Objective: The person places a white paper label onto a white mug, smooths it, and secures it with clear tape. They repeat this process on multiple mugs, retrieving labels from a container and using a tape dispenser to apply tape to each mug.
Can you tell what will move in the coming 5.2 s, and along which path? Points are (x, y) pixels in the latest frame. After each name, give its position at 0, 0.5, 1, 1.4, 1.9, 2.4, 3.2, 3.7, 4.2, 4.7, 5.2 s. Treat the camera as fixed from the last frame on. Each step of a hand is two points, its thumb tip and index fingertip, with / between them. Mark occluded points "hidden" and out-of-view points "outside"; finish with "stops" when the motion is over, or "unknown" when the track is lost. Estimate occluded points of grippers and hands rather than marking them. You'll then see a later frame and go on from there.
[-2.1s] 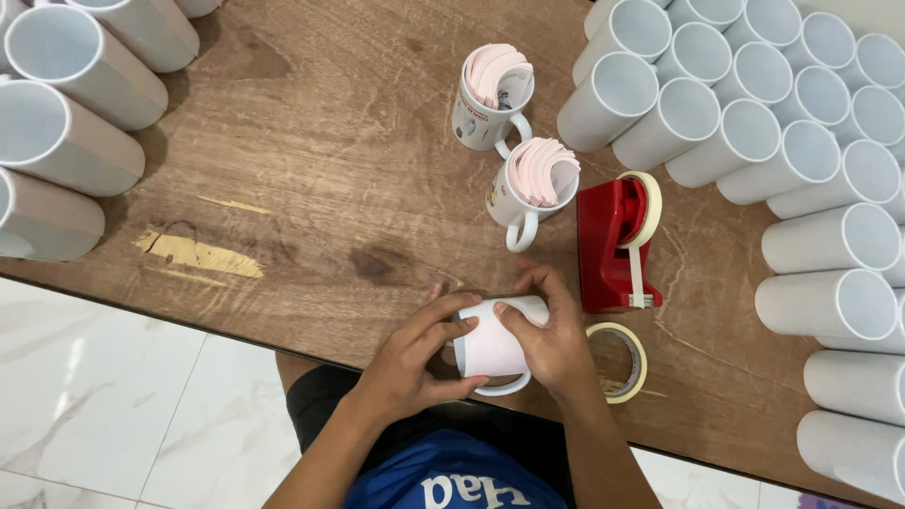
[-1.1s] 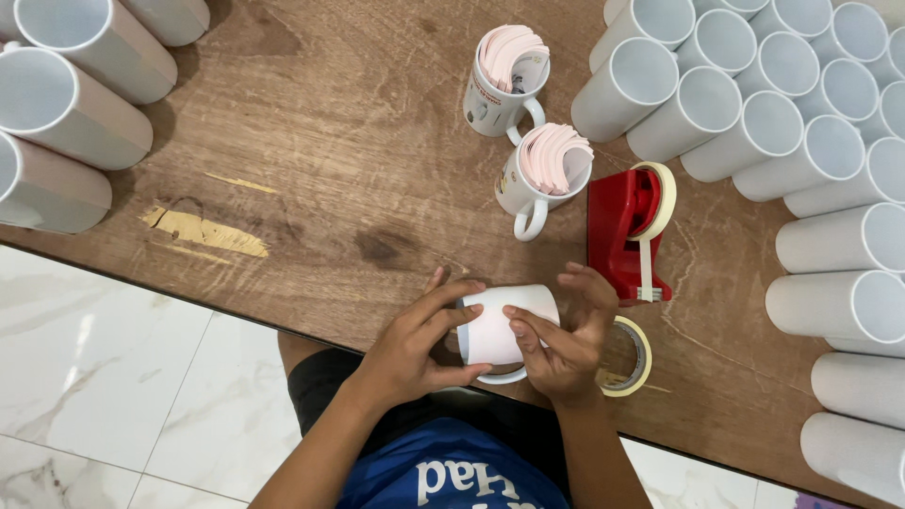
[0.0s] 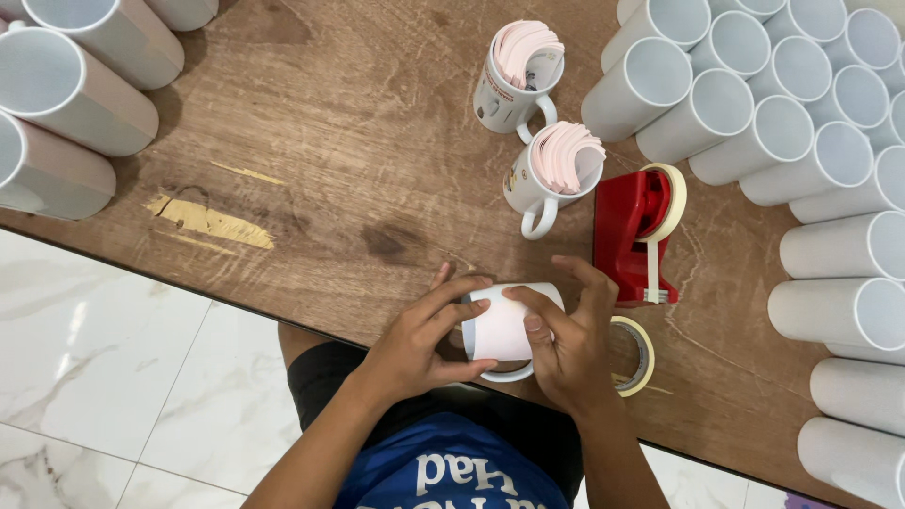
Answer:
left hand: (498, 363)/(495, 305) (499, 367)/(489, 312) (501, 367)/(492, 314) (501, 367)/(493, 314) (501, 367)/(492, 314) (501, 366)/(494, 313) (500, 351)/(489, 286) (498, 354)/(489, 294) stops
right hand: (534, 317)/(509, 291) (684, 285)/(678, 275) (658, 279)/(653, 283) (668, 285)/(659, 294) (669, 308)/(674, 286) (653, 311)/(691, 312) (557, 371)/(555, 361) (519, 356)/(559, 373) (517, 352)/(561, 368) stops

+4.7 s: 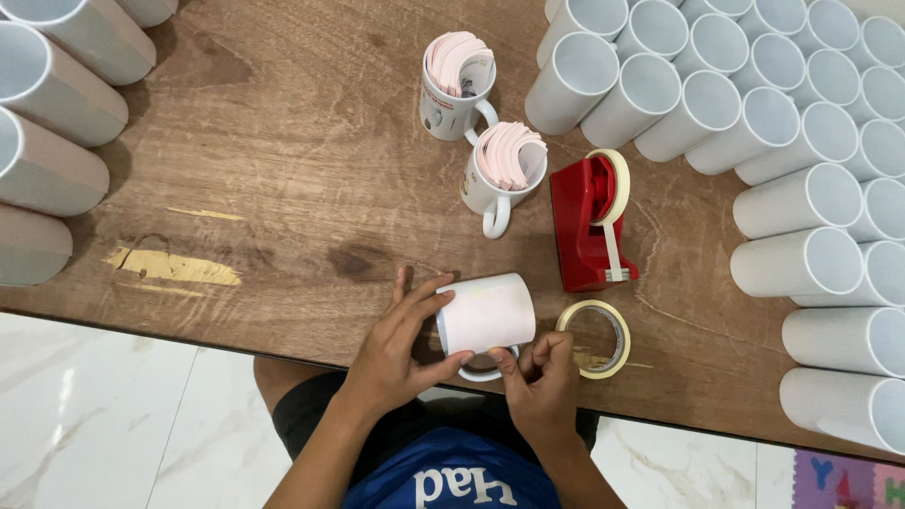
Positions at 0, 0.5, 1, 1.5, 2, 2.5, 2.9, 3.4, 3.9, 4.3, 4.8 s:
white mug wrapped with a paper label: (485, 315) (485, 316) (487, 312) (488, 311) (488, 309) (488, 307) (491, 306) (495, 309) (517, 325) (530, 337) (438, 240)
left hand: (472, 354)/(452, 298) (472, 355)/(454, 298) (472, 351)/(452, 294) (472, 352)/(453, 293) (472, 352)/(453, 293) (473, 352)/(453, 293) (473, 351)/(450, 290) (467, 352)/(439, 284) (456, 345)/(490, 332) (475, 352)/(481, 354) (369, 255)/(396, 251)
right hand: (496, 350)/(535, 360) (499, 354)/(537, 355) (499, 355)/(533, 349) (499, 355)/(537, 349) (499, 349)/(536, 345) (497, 347)/(536, 344) (504, 352)/(536, 349) (500, 354)/(529, 348) (546, 357)/(566, 360) (513, 361)/(507, 342) (426, 268)/(426, 257)

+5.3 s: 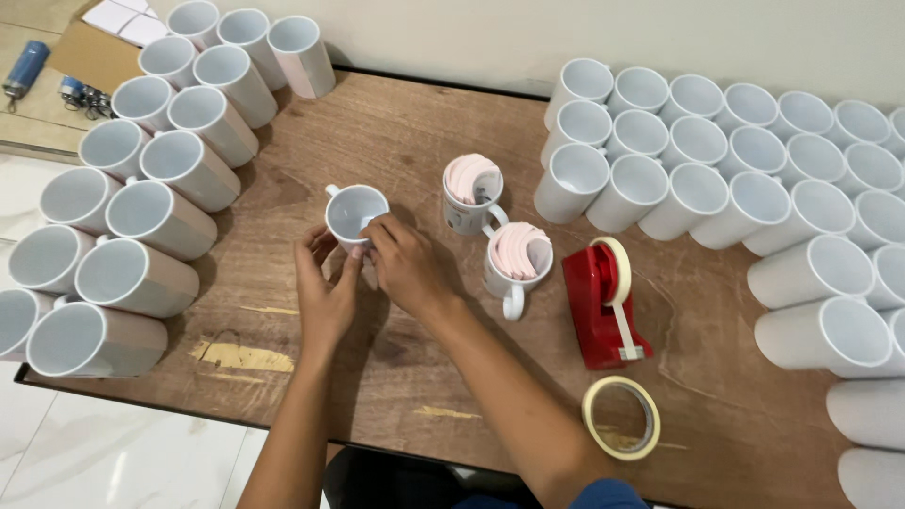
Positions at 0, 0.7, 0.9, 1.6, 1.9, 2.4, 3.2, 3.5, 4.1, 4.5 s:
white mug wrapped with a paper label: (359, 221) (347, 15) outside (601, 156) stops
plain white mug: (823, 334) (823, 334) (823, 334) (823, 334) (823, 334) (823, 334) (882, 368) (899, 439) (731, 436) (682, 445)
left hand: (359, 249)/(324, 227) (334, 134)/(323, 117) (323, 128)/(320, 117) (346, 151)/(340, 141) (428, 238)/(419, 211) (845, 471)/(847, 447) outside/(887, 378) outside (756, 457)/(748, 385) (692, 465)/(677, 386)
right hand: (370, 249)/(364, 238) (336, 126)/(334, 110) (329, 118)/(325, 99) (359, 126)/(341, 123) (425, 220)/(417, 191) (847, 449)/(837, 415) (866, 383)/(901, 393) outside (893, 501)/(808, 421) (750, 507)/(730, 421)

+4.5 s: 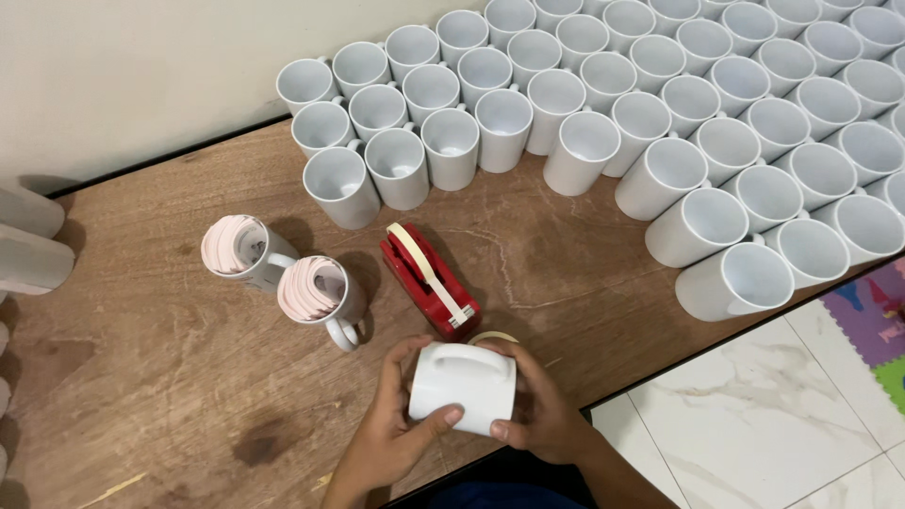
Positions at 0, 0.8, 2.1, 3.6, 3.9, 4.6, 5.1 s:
plain white mug: (464, 387) (424, 375) (441, 324) (432, 340) (434, 335) (440, 332) (433, 325)
white paper label: hidden hidden hidden hidden (315, 279) (416, 296) (415, 337)
red tape dispenser: (430, 281) (425, 278) (404, 265) stops
cream tape roll: (495, 344) (495, 344) (503, 369) (532, 315) stops
left hand: (459, 409)/(430, 343) (413, 382)/(381, 346) (427, 339)/(406, 319) (417, 349)/(397, 335) (417, 347)/(398, 332) (412, 348)/(396, 329) (390, 354)/(381, 324)
right hand: (489, 427)/(477, 349) (447, 338)/(456, 282) (508, 357)/(508, 330) (326, 273)/(322, 258) (314, 268)/(332, 263) (431, 277)/(428, 274) (403, 382)/(406, 378)

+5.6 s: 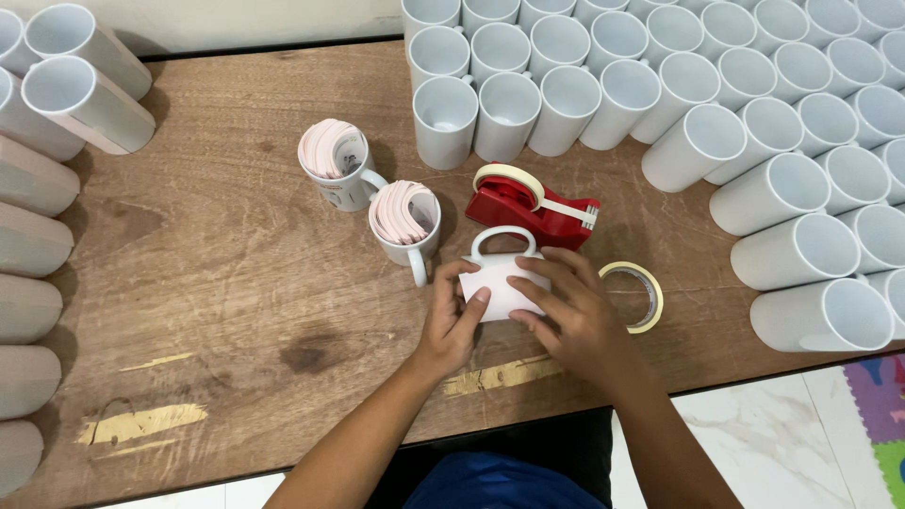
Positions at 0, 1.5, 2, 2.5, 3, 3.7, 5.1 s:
left hand: (475, 292)/(471, 271) (485, 322)/(479, 263) stops
right hand: (514, 311)/(510, 282) (505, 320)/(523, 264) (509, 321)/(522, 266) (508, 320)/(522, 266) (511, 322)/(522, 267) (560, 288)/(573, 238) (602, 220)/(598, 202)

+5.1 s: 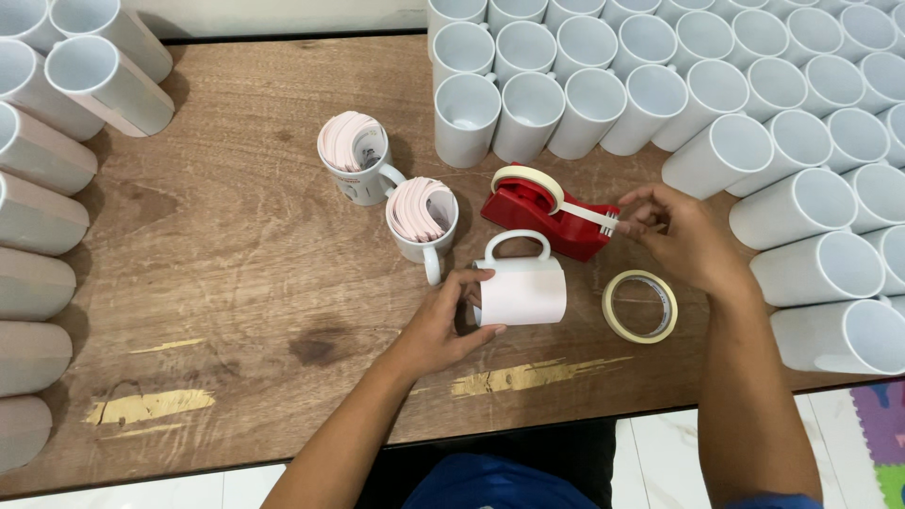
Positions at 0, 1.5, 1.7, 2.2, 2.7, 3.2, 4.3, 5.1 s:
right hand: (623, 227)/(620, 208) (536, 267)/(541, 269) (523, 269)/(529, 266) (518, 269)/(518, 266) (513, 276)/(516, 271) (509, 274)/(528, 268) (511, 299)/(531, 273) (594, 215)/(590, 211)

